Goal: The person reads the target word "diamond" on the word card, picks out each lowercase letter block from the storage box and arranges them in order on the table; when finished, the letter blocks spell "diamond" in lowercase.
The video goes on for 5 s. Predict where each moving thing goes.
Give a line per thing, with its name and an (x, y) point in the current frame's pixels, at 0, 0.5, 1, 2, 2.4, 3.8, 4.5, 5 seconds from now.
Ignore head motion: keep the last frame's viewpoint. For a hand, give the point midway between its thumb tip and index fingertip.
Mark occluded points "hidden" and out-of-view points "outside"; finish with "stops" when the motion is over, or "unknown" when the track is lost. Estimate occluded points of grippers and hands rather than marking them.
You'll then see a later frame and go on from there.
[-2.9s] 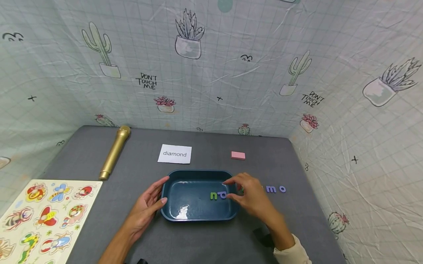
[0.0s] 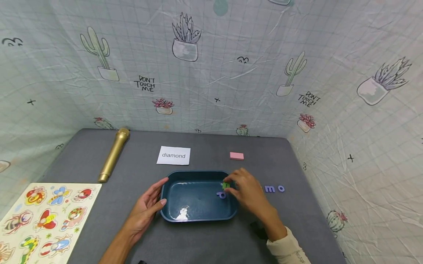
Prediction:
green letter n block: (225, 186) (241, 184) (257, 183) (289, 188) (290, 189) hidden (291, 188) (291, 188)
right hand: (223, 188) (240, 185) (256, 186) (287, 190) (289, 190) (255, 184) (228, 193) (218, 197)

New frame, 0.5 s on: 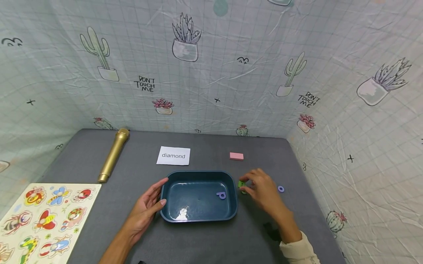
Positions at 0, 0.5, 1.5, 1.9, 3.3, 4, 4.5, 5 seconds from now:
green letter n block: (241, 184) (257, 184) (289, 188) (290, 189) hidden (291, 189) stops
right hand: (240, 186) (256, 186) (287, 190) (289, 190) (255, 184) (227, 194) (218, 197) (218, 197)

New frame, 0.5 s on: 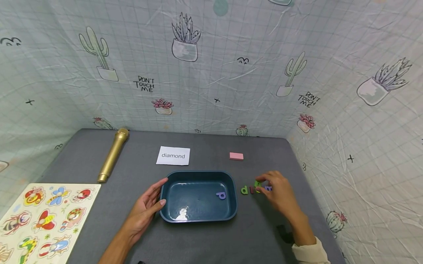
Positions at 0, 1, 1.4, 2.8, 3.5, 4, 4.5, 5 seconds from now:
green letter n block: (257, 184) (289, 189) (290, 189) hidden (290, 189) stops
right hand: (256, 186) (287, 190) (289, 191) (255, 184) (227, 194) (218, 197) stops

